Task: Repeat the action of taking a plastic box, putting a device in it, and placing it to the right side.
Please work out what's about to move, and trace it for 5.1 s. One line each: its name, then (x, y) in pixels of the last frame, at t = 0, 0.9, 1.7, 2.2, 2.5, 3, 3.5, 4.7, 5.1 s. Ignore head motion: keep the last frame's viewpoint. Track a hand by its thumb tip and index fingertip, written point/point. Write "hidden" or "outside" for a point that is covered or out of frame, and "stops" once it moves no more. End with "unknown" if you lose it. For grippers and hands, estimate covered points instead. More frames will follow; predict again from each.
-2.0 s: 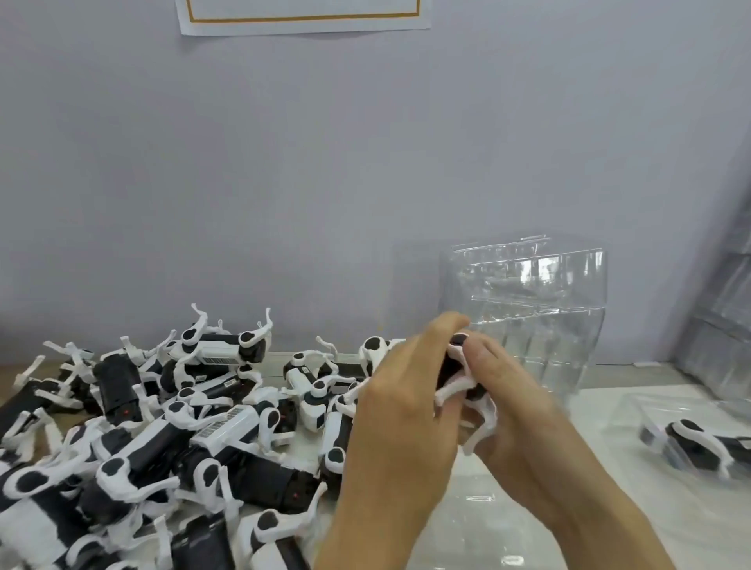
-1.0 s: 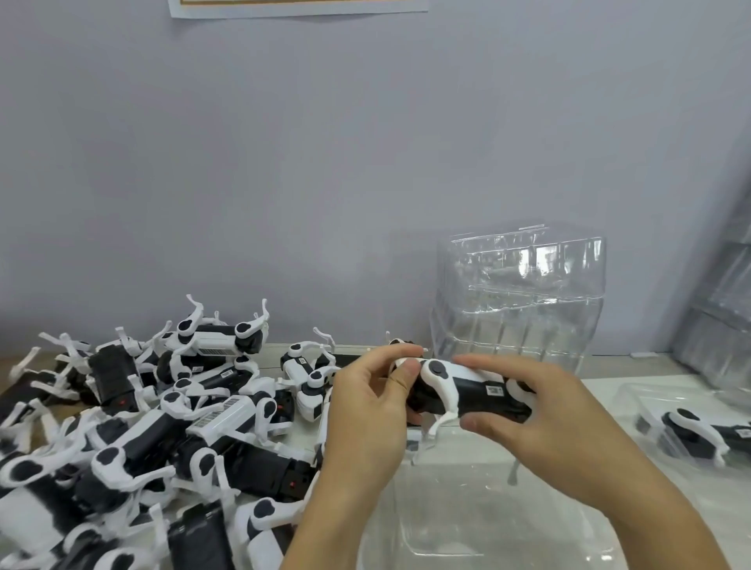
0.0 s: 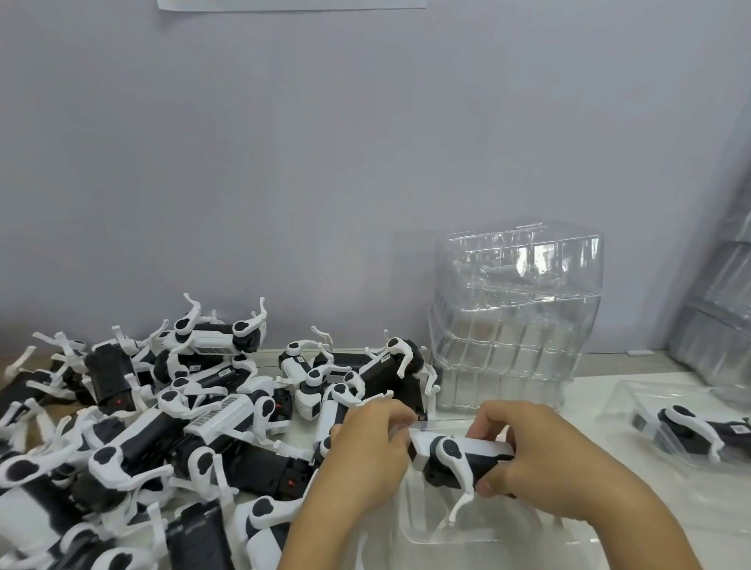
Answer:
black and white robot dog: (467, 461) (472, 473) (483, 473) (479, 462) (477, 459) (474, 461) (462, 466) (608, 442) (648, 442)
clear plastic tray: (487, 499) (475, 499) (487, 495) (488, 489) (482, 488) (482, 493) (482, 497) (619, 476) (652, 468)
left hand: (404, 425)/(421, 414) (426, 440)/(416, 413) (463, 455)/(438, 453) (470, 454)/(439, 450) (469, 454)/(438, 447) (472, 450)/(430, 429) (406, 408)/(420, 401) (536, 464)/(524, 436) unknown
right hand: (477, 495)/(472, 458) (474, 499)/(458, 447) (520, 480)/(529, 454) (525, 471)/(528, 455) (507, 458)/(516, 438) (472, 433)/(473, 413) (418, 469)/(430, 451) (488, 361)/(471, 352) (510, 356)/(491, 349)

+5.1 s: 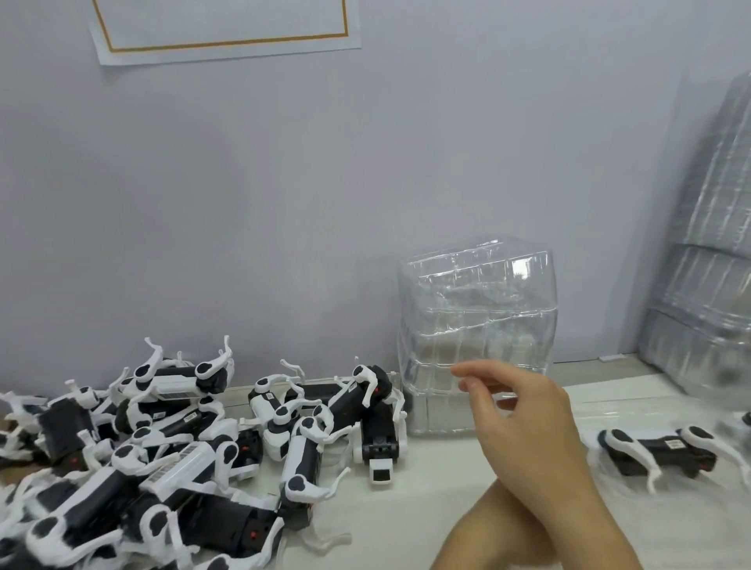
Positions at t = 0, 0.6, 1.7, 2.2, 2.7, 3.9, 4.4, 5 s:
black and white robot dog: (623, 458) (691, 455) stops
clear plastic tray: (619, 489) (673, 476) stops
black and white robot dog: (352, 400) (352, 400) (352, 400) (352, 400) (359, 380) (532, 393) (455, 460) (466, 466)
clear plastic tray: (478, 280) (478, 280) (483, 481) (456, 531) (456, 531) (456, 531) (444, 566) outside
right hand: (467, 381)/(445, 377) (536, 349)/(516, 340) (655, 314)/(609, 311) (428, 406)/(414, 403) (446, 400)/(426, 399) (498, 415)/(508, 367) (463, 491)/(438, 455) (484, 496)/(455, 457)

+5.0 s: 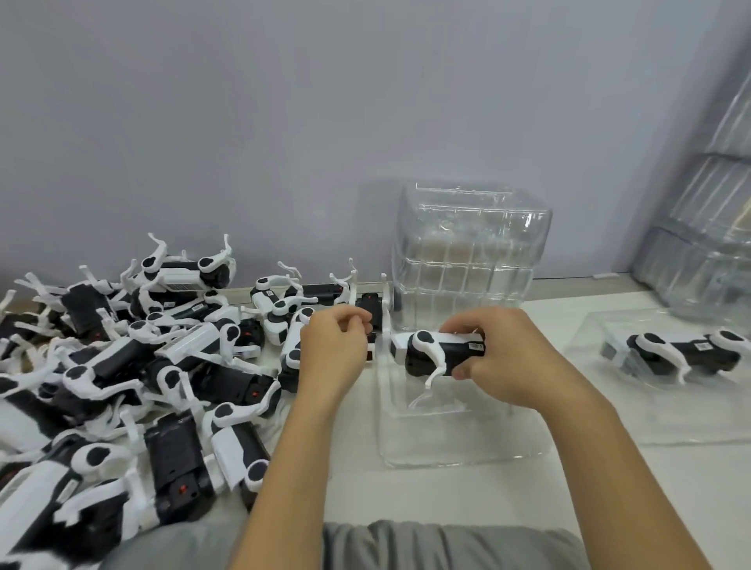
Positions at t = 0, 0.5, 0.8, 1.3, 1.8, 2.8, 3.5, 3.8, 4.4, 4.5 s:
black and white robot dog: (444, 353) (450, 345) (434, 348) (403, 347) (410, 361) (417, 359) (401, 358) (401, 358) (448, 351) (484, 342)
clear plastic tray: (460, 400) (461, 389) (439, 390) (385, 373) (401, 378) (406, 378) (399, 380) (399, 380) (444, 369) (486, 359)
left hand: (348, 318)/(373, 315) (391, 327)/(398, 312) (374, 342)/(383, 316) (368, 327)/(385, 323) (378, 345)/(386, 336) (397, 347)/(392, 346) (357, 333)/(373, 316) (354, 334)/(372, 314) (380, 324)/(384, 341) (395, 331)/(416, 348)
right hand: (456, 374)/(433, 342) (467, 366)/(438, 335) (449, 364)/(427, 327) (426, 369)/(403, 343) (433, 374)/(413, 352) (449, 353)/(459, 347) (382, 366)/(379, 341) (382, 365)/(379, 344) (450, 287)/(435, 279) (456, 281)/(440, 274)

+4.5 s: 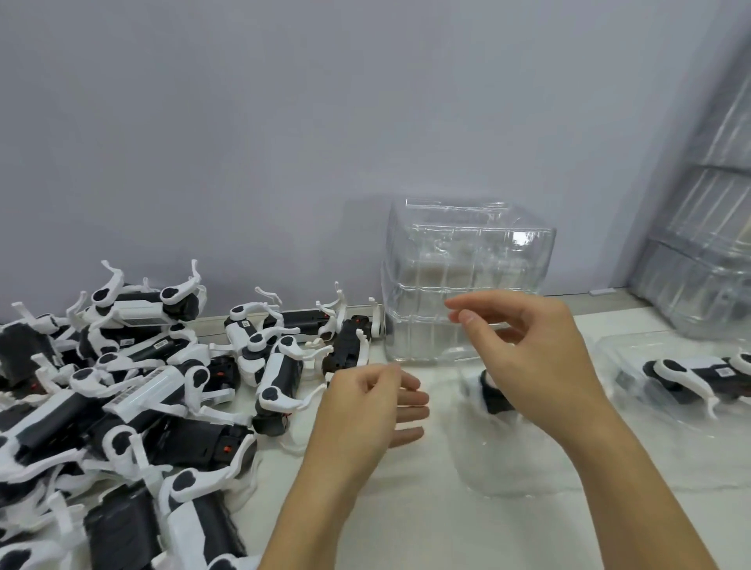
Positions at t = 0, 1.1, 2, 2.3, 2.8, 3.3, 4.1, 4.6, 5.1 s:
black and white robot dog: (507, 394) (685, 381) (678, 381) stops
clear plastic tray: (522, 429) (677, 416) (655, 401) stops
black and white robot dog: (347, 346) (347, 346) (347, 346) (347, 346) (347, 346) (347, 346) (347, 346) (338, 345) (319, 260)
clear plastic tray: (471, 242) (471, 242) (488, 183) (507, 234) (415, 218) (275, 248) (462, 429) (425, 454) (425, 454)
clear plastic tray: hidden hidden (492, 185) (516, 235) (428, 224) (625, 155) (464, 221) (468, 243) (468, 243)
left hand: (392, 371)/(417, 390) (569, 398)/(601, 401) (437, 180)/(431, 169) (439, 251)/(440, 233) (329, 251)/(333, 239) (205, 312)/(214, 287) (426, 487)/(402, 453) (396, 421)/(356, 399) (390, 389)/(349, 392)
right hand: (461, 313)/(443, 306) (544, 280)/(523, 270) (503, 297)/(495, 283) (503, 263)/(473, 263) (443, 309)/(430, 301) (606, 193)/(594, 191) (468, 222)/(472, 270) (342, 338)/(347, 307) (347, 211)/(349, 232)

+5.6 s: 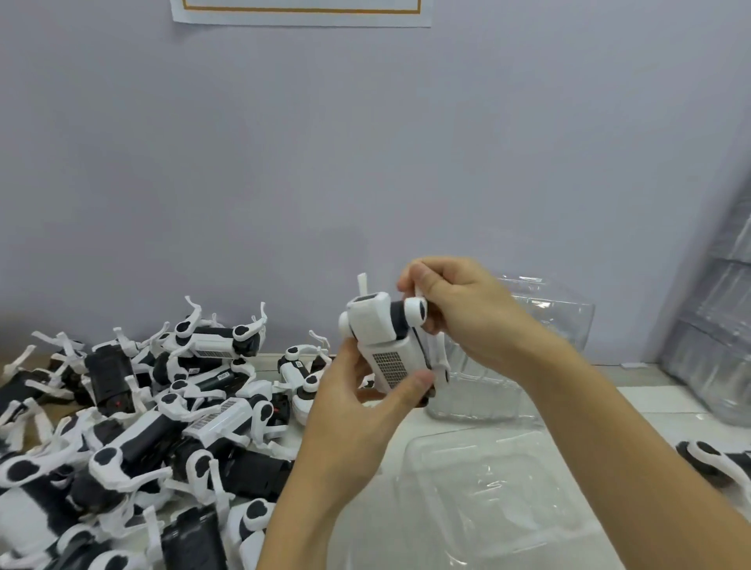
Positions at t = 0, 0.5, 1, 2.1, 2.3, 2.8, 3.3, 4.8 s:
black and white robot dog: (391, 343) (445, 326) (548, 355) (469, 444) (469, 444) (463, 448) (456, 455) (478, 458)
clear plastic tray: (499, 496) (499, 496) (499, 496) (493, 491) (495, 491) (483, 489) (481, 494) (495, 492)
left hand: (439, 369)/(407, 332) (458, 383)/(462, 345) (443, 440)/(409, 420) (411, 408)/(411, 392) (417, 403)/(414, 402) (419, 418)/(402, 400) (411, 430)/(402, 400) (444, 435)/(440, 432)
right hand: (411, 265)/(397, 293) (428, 360)/(430, 341) (538, 348)/(538, 349) (479, 454)/(449, 438) (475, 450)/(454, 422) (468, 457)/(446, 424) (465, 460)/(439, 433) (507, 455)/(522, 450)

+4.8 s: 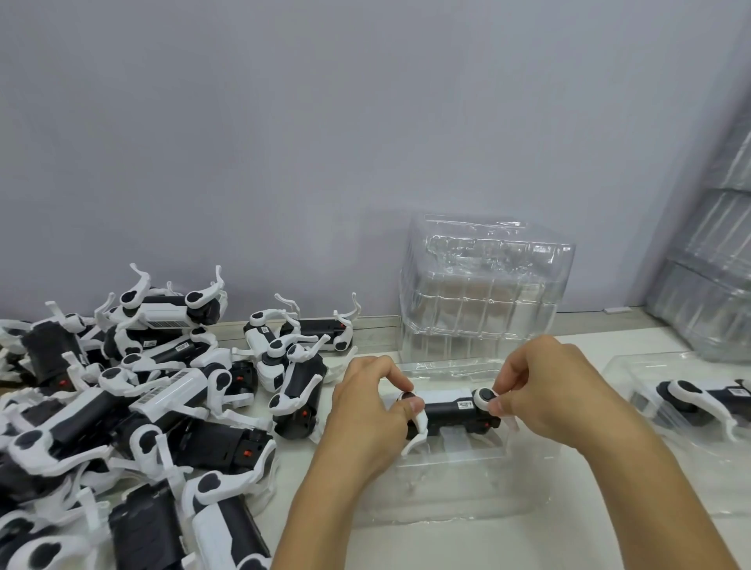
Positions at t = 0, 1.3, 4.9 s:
black and white robot dog: (452, 413) (439, 411) (360, 275)
clear plastic tray: (455, 449) (447, 452) (347, 284)
left hand: (415, 392)/(410, 389) (494, 461)/(456, 377) (300, 290)/(376, 294)
right hand: (482, 407)/(497, 402) (409, 420)/(408, 398) (402, 322)/(406, 302)

